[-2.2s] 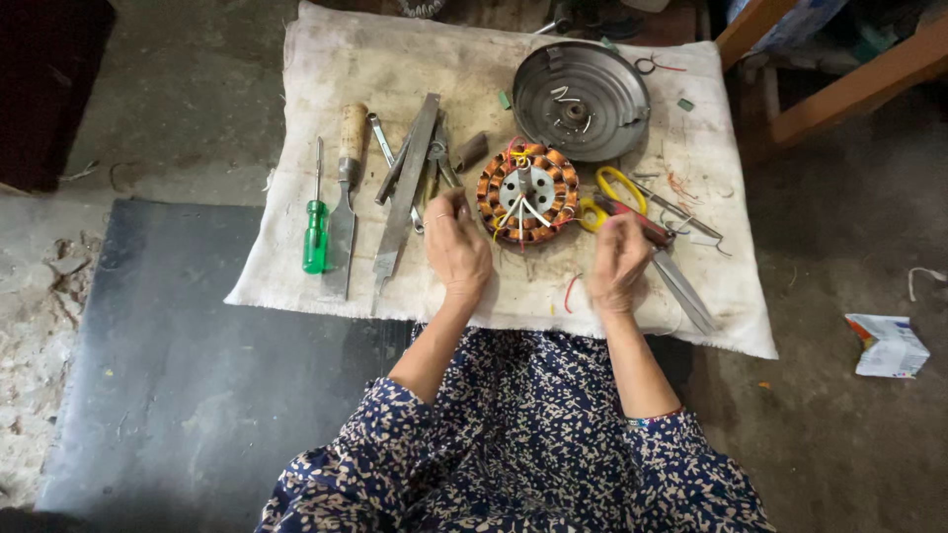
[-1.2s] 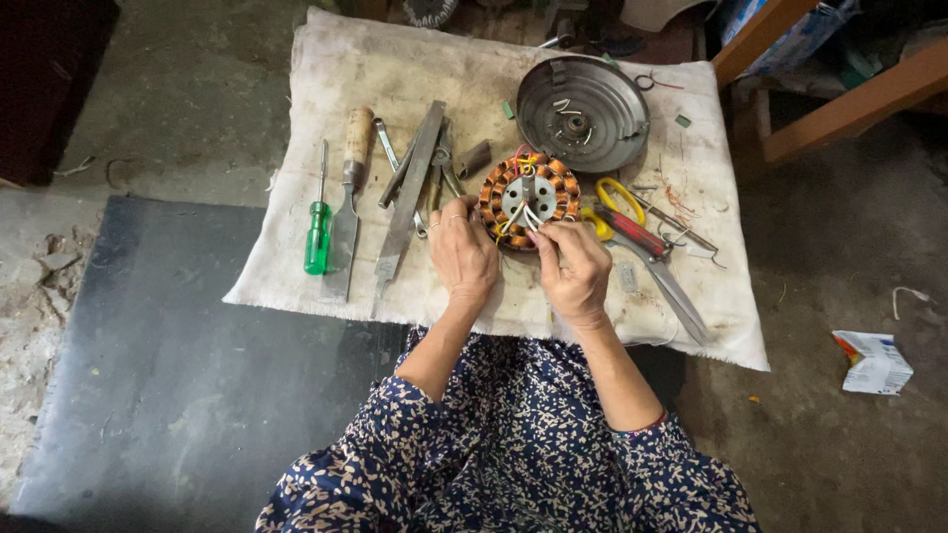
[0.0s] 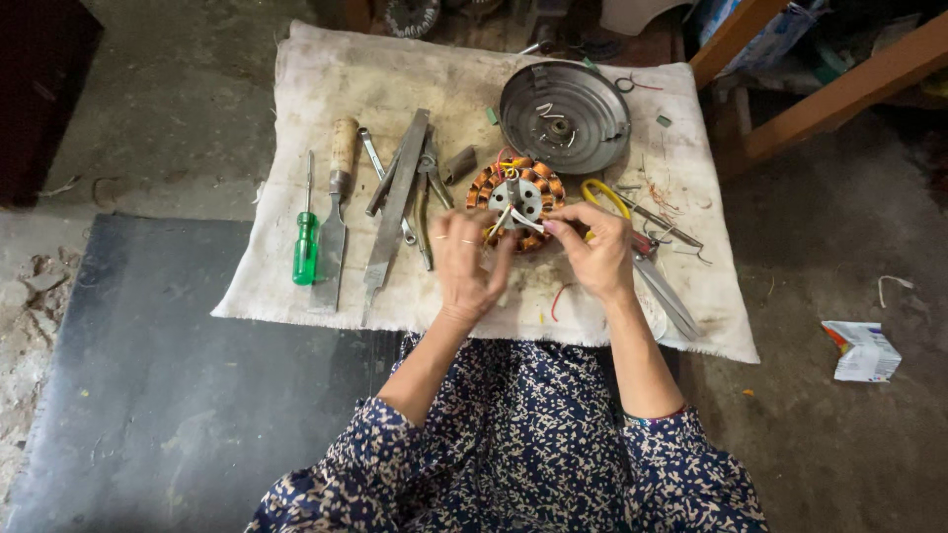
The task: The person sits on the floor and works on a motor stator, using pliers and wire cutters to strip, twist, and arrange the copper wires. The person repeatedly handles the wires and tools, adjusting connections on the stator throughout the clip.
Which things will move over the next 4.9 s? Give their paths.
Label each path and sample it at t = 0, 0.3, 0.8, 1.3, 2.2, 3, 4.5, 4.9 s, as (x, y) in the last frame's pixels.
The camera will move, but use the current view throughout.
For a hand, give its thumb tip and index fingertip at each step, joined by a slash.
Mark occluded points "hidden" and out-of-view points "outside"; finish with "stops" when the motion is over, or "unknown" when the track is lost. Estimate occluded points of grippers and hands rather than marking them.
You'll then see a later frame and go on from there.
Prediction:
left hand: (511, 230)/(498, 210) (535, 240)/(538, 227) (528, 246)/(538, 236) (535, 240)/(534, 235) (506, 217)/(508, 207) (518, 237)/(527, 234) (527, 233)/(514, 222) (527, 227)/(513, 221)
right hand: (550, 223)/(551, 215) (549, 241)/(551, 233) (546, 243)/(554, 245) (548, 237)/(556, 239) (533, 225)/(542, 216) (536, 226)/(544, 219) (555, 218)/(555, 204) (561, 216)/(540, 196)

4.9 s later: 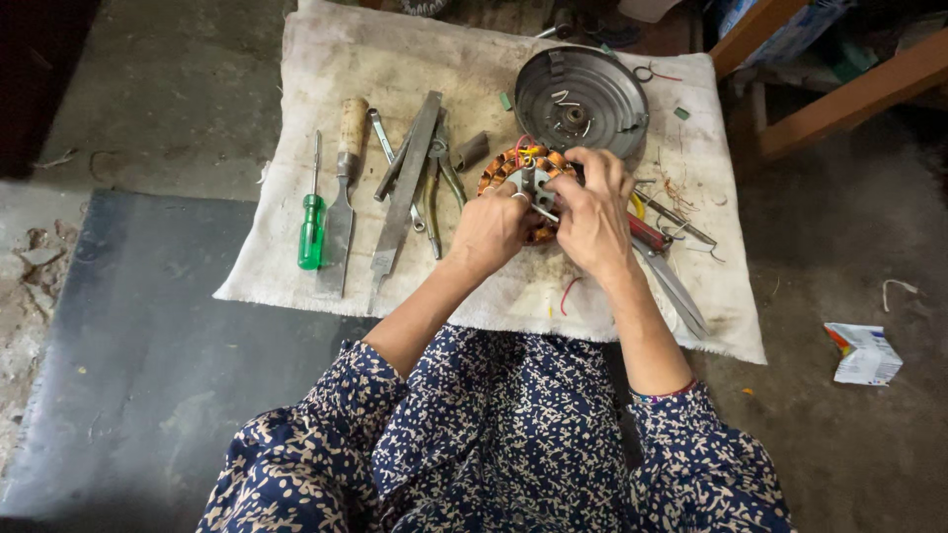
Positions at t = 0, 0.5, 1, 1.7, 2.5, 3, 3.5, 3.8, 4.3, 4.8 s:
left hand: (537, 219)/(523, 213) (532, 216)/(522, 213) (534, 224)/(524, 216) (520, 220)/(517, 211) (528, 214)/(521, 213) (530, 211)/(523, 210) (531, 215)/(526, 210) (529, 219)/(525, 213) (532, 221)/(530, 211) (506, 210)/(497, 191)
right hand: (572, 209)/(552, 188) (571, 202)/(554, 190) (577, 208)/(557, 196) (567, 213)/(550, 195) (560, 212)/(546, 200) (554, 215)/(546, 203) (555, 212)/(547, 198) (561, 210)/(550, 204) (576, 199)/(571, 190) (579, 190)/(577, 182)

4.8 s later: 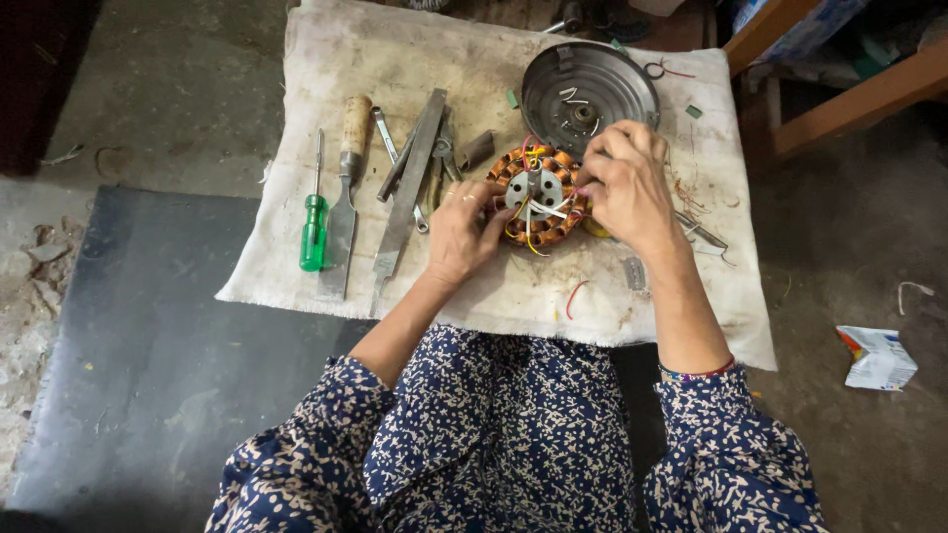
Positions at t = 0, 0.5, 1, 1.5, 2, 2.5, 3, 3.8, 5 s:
left hand: (509, 210)/(501, 190) (500, 195)/(497, 180) (496, 196)/(491, 179) (491, 194)/(489, 182) (495, 194)/(482, 176) (494, 192)/(478, 163) (486, 184)/(475, 147) (480, 186)/(473, 166) (482, 183)/(473, 167)
right hand: (585, 190)/(583, 183) (590, 191)/(594, 186) (612, 212)/(614, 216) (600, 220)/(602, 197) (597, 208)/(600, 210) (606, 214)/(603, 215) (596, 209)/(591, 192) (588, 210)/(590, 212) (573, 211)/(586, 210)

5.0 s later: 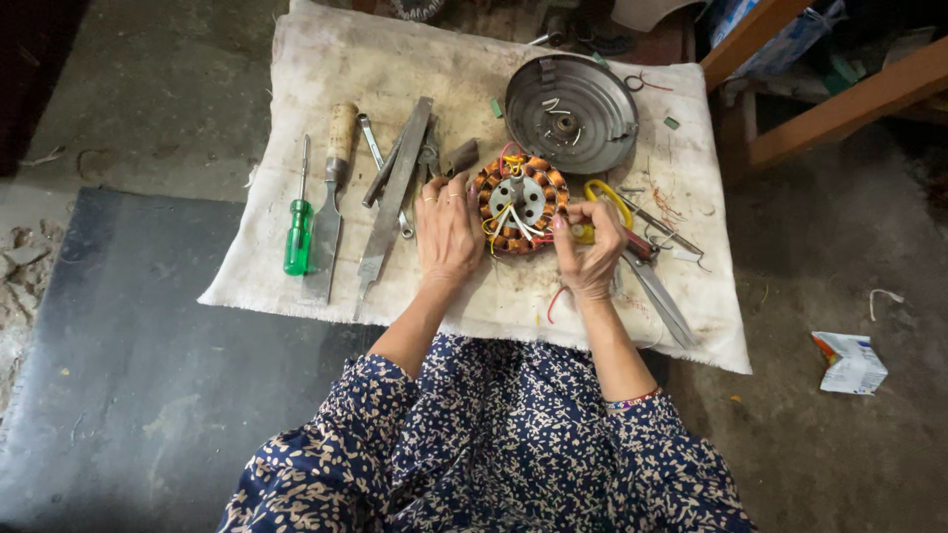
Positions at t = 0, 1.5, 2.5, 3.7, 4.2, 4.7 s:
left hand: (473, 190)/(464, 174) (474, 192)/(469, 186) (538, 237)/(540, 216) (537, 231)/(551, 209) (545, 241)/(554, 212) (546, 242)/(555, 214)
right hand: (561, 217)/(573, 217) (580, 212)/(586, 221) (557, 221)/(562, 222) (569, 217)/(582, 203) (580, 226)/(589, 202) (576, 222)/(593, 204)

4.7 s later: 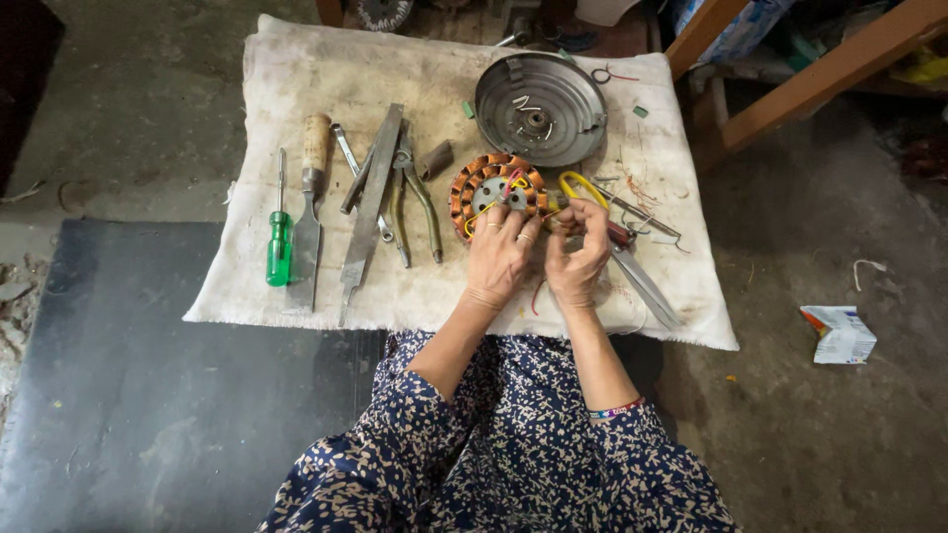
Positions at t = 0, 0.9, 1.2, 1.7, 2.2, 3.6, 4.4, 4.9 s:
right hand: (558, 221)/(573, 202) (560, 226)/(561, 213) (563, 227)/(561, 214) (565, 230)/(557, 216) stops

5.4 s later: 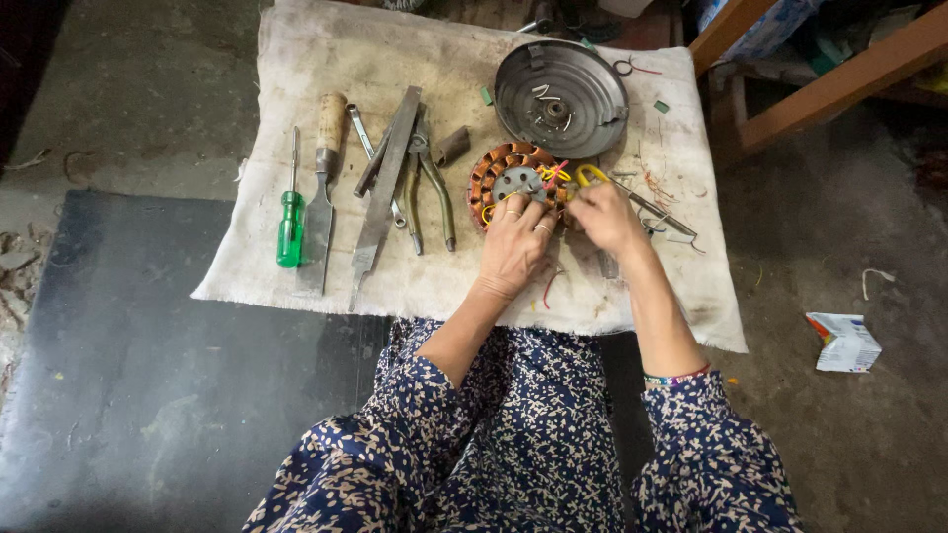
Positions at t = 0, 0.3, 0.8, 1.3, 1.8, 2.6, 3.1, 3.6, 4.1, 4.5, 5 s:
right hand: (566, 199)/(576, 217) (573, 194)/(569, 210) (576, 211)/(577, 201) (568, 198)/(576, 200) (580, 189)/(579, 208) (576, 207)/(576, 202) (569, 195)/(567, 207) (576, 220)/(573, 196) (577, 206)/(575, 200) (569, 192)/(563, 199) (579, 216)/(575, 195)

